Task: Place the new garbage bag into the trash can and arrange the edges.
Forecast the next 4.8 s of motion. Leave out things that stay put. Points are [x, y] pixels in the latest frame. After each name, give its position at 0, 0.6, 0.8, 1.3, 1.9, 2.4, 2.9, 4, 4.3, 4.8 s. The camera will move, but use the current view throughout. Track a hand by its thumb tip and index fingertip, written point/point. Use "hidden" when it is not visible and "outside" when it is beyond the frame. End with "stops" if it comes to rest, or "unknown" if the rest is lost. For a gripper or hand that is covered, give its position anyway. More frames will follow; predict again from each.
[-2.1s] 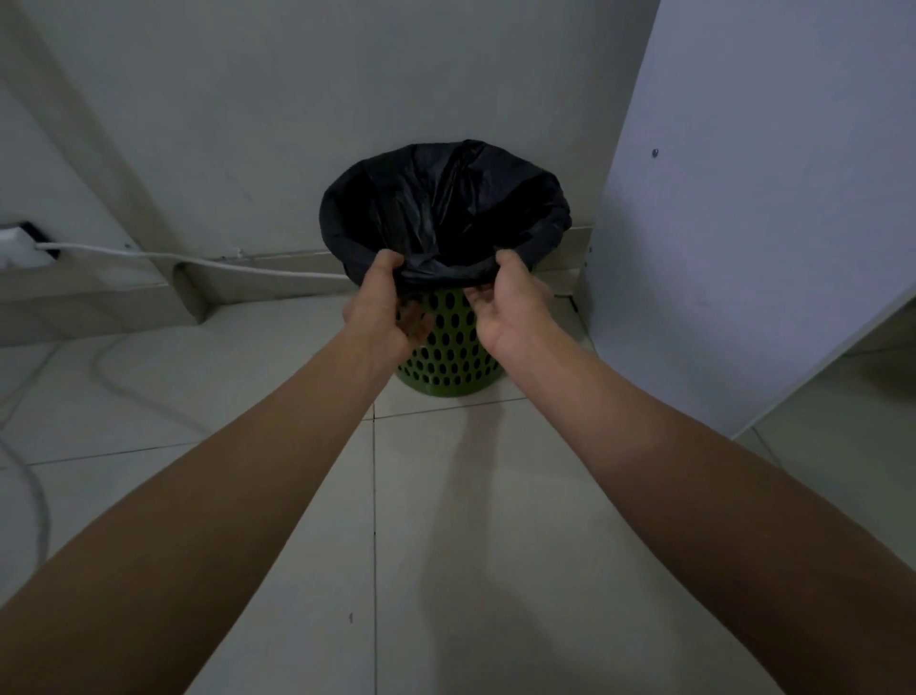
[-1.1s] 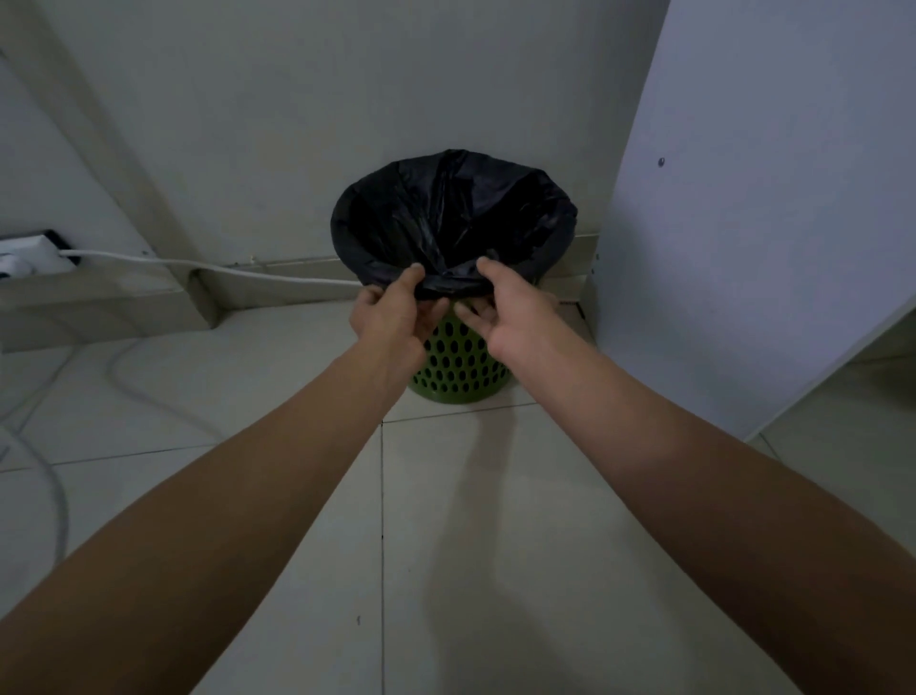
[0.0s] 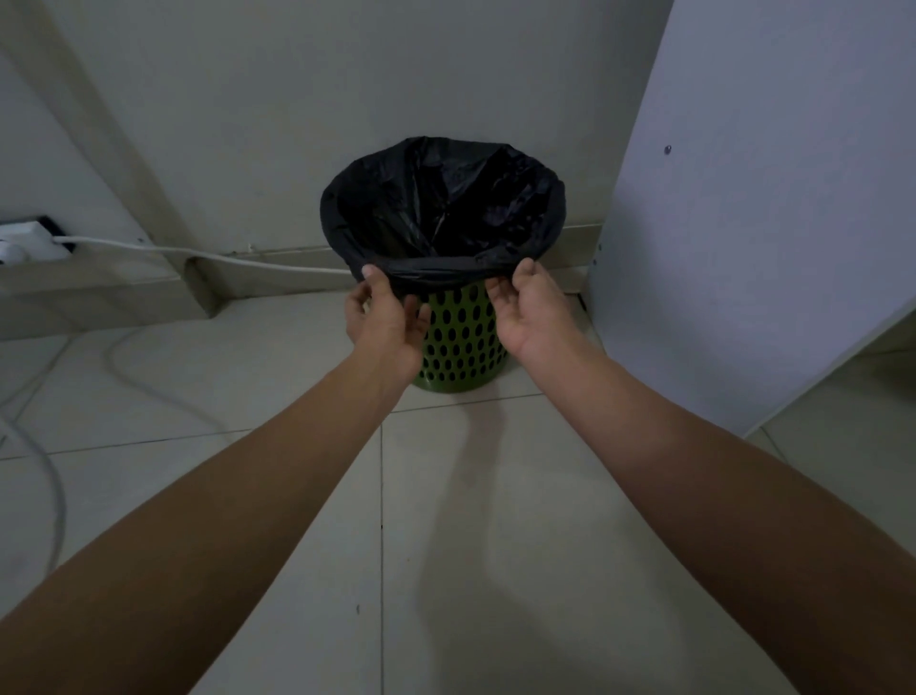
black garbage bag: [444, 212] [442, 208] [449, 205] [446, 205] [432, 210] [435, 207] [433, 202] [435, 202] [409, 213] [406, 205]
green perforated trash can: [454, 322] [446, 318] [455, 317] [464, 315] [441, 319] [444, 314] [443, 309] [449, 311] [438, 323] [424, 317]
left hand: [378, 264]/[387, 280] [369, 228]/[388, 261] [391, 252]/[394, 272] [411, 258]/[417, 274] [396, 250]/[397, 275] [399, 248]/[403, 263] [402, 250]/[407, 261] [412, 260]/[397, 265] [405, 266]/[407, 277] [384, 255]/[390, 265]
right hand: [511, 264]/[507, 256] [480, 252]/[482, 252] [503, 256]/[503, 251] [521, 247]/[515, 257] [494, 243]/[496, 247] [489, 246]/[491, 246] [497, 234]/[494, 246] [488, 238]/[491, 240] [499, 228]/[497, 240] [442, 248]/[452, 250]

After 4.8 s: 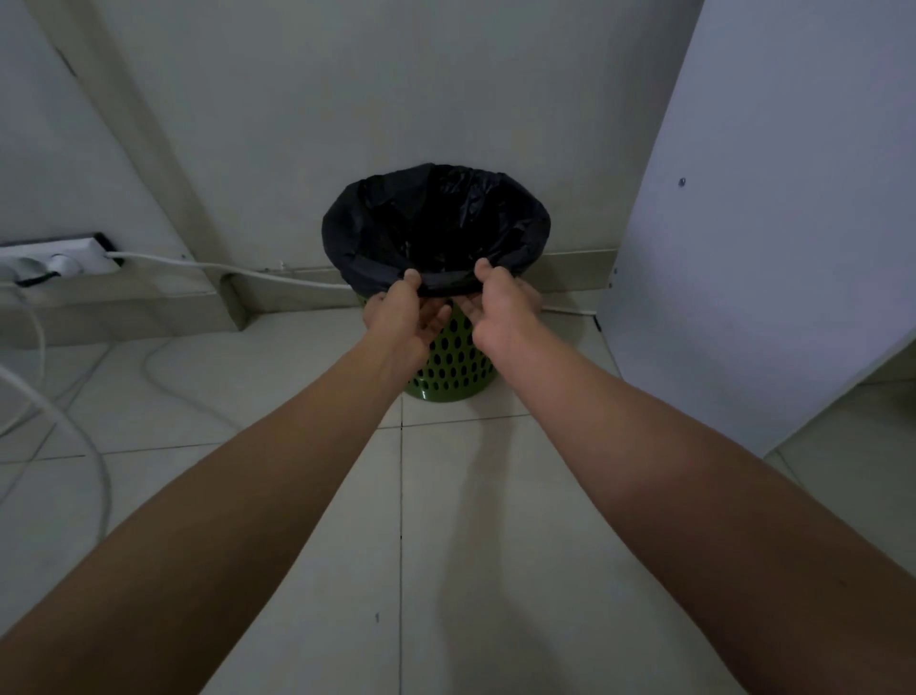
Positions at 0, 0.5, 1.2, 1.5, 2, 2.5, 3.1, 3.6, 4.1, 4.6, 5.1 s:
black garbage bag: [437, 229] [442, 231] [446, 232] [445, 231] [447, 229] [451, 228] [451, 227] [457, 230] [436, 233] [431, 229] [438, 232]
left hand: [414, 275]/[419, 284] [395, 269]/[395, 285] [419, 273]/[420, 286] [417, 274]/[414, 281] [412, 268]/[410, 283] [422, 272]/[415, 283] [394, 281]/[385, 280] [436, 288]/[431, 282] [455, 288]/[450, 293] [394, 276]/[394, 280] [423, 271]/[424, 293]
right hand: [469, 270]/[477, 272] [475, 266]/[481, 272] [476, 268]/[481, 271] [460, 271]/[465, 274] [461, 276]/[461, 288] [453, 277]/[453, 291] [479, 265]/[475, 281] [488, 261]/[487, 284] [493, 266]/[491, 270] [489, 280]/[488, 277] [495, 271]/[493, 272]

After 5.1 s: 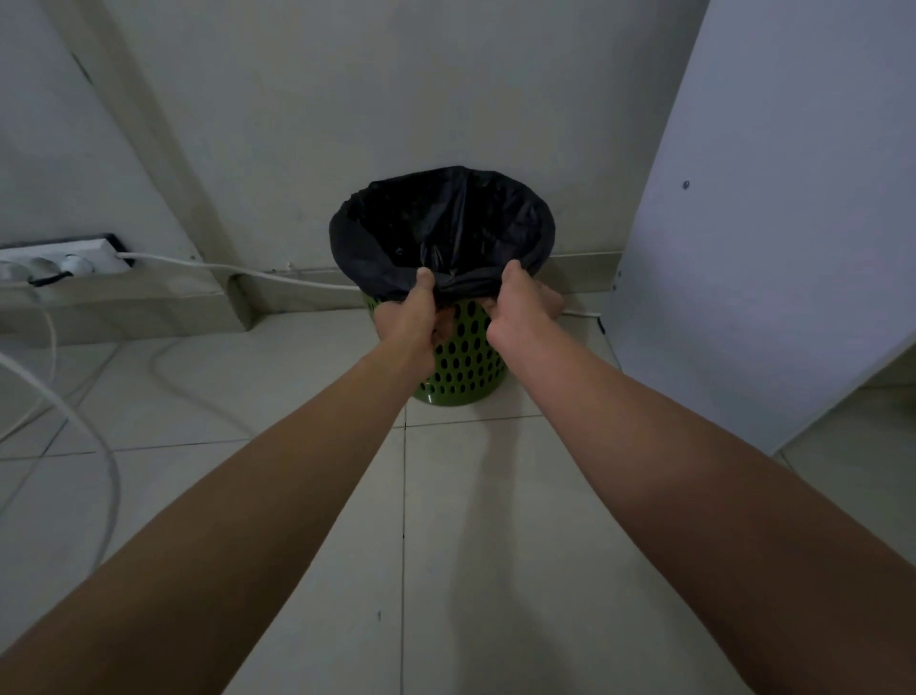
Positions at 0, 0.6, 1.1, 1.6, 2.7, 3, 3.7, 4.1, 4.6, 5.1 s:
left hand: [427, 272]/[428, 294] [416, 281]/[408, 286] [424, 278]/[420, 282] [405, 279]/[390, 279] [432, 284]/[417, 290] [429, 305]/[421, 295] [425, 270]/[422, 278] [435, 278]/[431, 285] [439, 274]/[441, 291] [439, 279]/[435, 281]
right hand: [498, 273]/[496, 273] [465, 273]/[506, 274] [493, 277]/[499, 281] [459, 252]/[491, 277] [473, 285]/[475, 279] [471, 285]/[477, 276] [493, 289]/[497, 290] [505, 289]/[496, 289] [484, 275]/[499, 279] [480, 274]/[487, 285]

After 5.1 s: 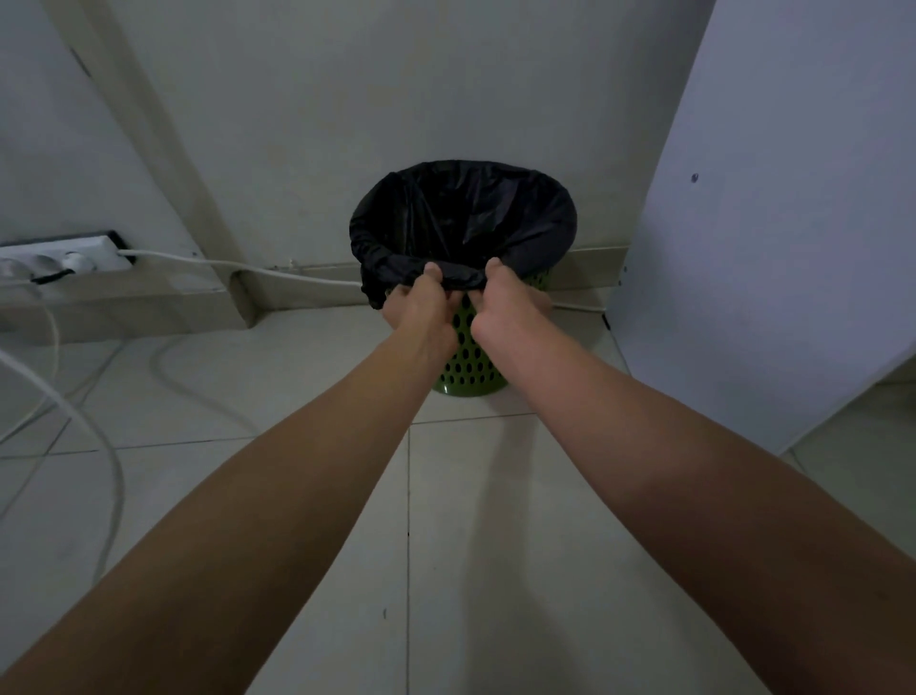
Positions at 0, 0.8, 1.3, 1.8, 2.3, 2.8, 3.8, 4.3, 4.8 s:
black garbage bag: [462, 226] [439, 238] [432, 237] [437, 232] [447, 225] [442, 227] [446, 229] [446, 228] [443, 240]
green perforated trash can: [465, 332] [455, 339] [449, 338] [449, 338] [454, 330] [445, 330] [461, 342] [461, 340] [448, 343]
left hand: [444, 275]/[439, 277] [380, 257]/[372, 293] [364, 269]/[368, 294] [390, 274]/[390, 290] [420, 260]/[421, 273] [412, 267]/[416, 276] [434, 282]/[436, 296] [436, 286]/[432, 301] [429, 308]/[426, 324]
right hand: [485, 270]/[492, 281] [517, 270]/[518, 264] [499, 258]/[506, 276] [483, 272]/[492, 283] [490, 242]/[502, 258] [484, 264]/[507, 276] [509, 284]/[508, 279] [484, 287]/[483, 286] [469, 280]/[457, 304]

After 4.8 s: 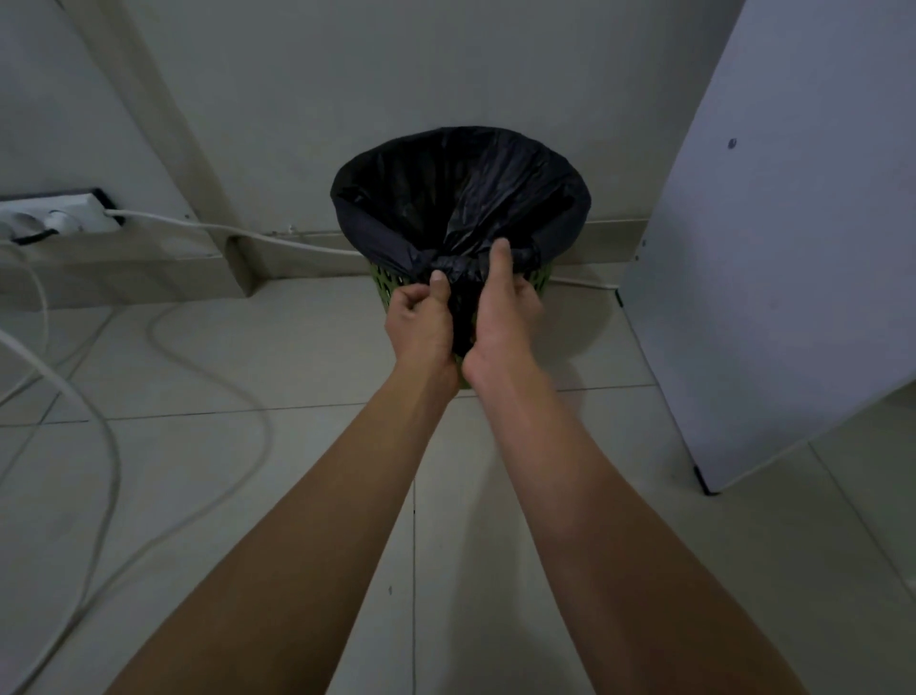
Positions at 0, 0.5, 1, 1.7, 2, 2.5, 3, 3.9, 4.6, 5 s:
black garbage bag: [459, 205] [463, 209] [458, 210] [430, 218] [424, 220] stops
green perforated trash can: [462, 318] [463, 330] [463, 331] [438, 330] [420, 323] [421, 330] stops
left hand: [442, 280]/[439, 297] [455, 285]/[469, 289] [458, 296]/[459, 297] [446, 333]/[455, 319] [453, 335]/[473, 325] [450, 338]/[442, 348] [443, 337]/[435, 337] [435, 333]/[440, 328] [441, 334]/[429, 333] [438, 329]/[423, 321]
right hand: [488, 250]/[472, 276] [473, 263]/[473, 276] [482, 271]/[478, 276] [483, 269]/[488, 277] [449, 274]/[452, 284] [452, 274]/[457, 280] [445, 274]/[460, 287] [452, 351]/[445, 322] [444, 347]/[449, 345] [450, 338]/[445, 321]

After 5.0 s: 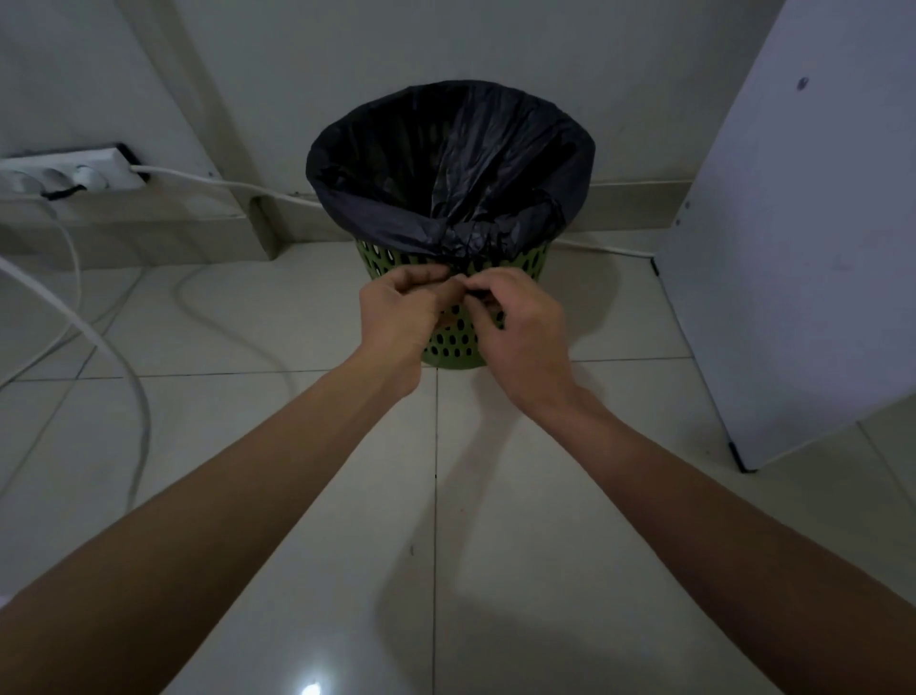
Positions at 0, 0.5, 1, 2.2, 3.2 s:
left hand: [466, 288]/[450, 279] [448, 224]/[450, 249] [447, 230]/[453, 240] [453, 235]/[463, 250] [421, 218]/[421, 220]
right hand: [478, 297]/[474, 279] [464, 278]/[475, 273] [482, 239]/[479, 237] [461, 227]/[455, 251] [498, 214]/[494, 212]

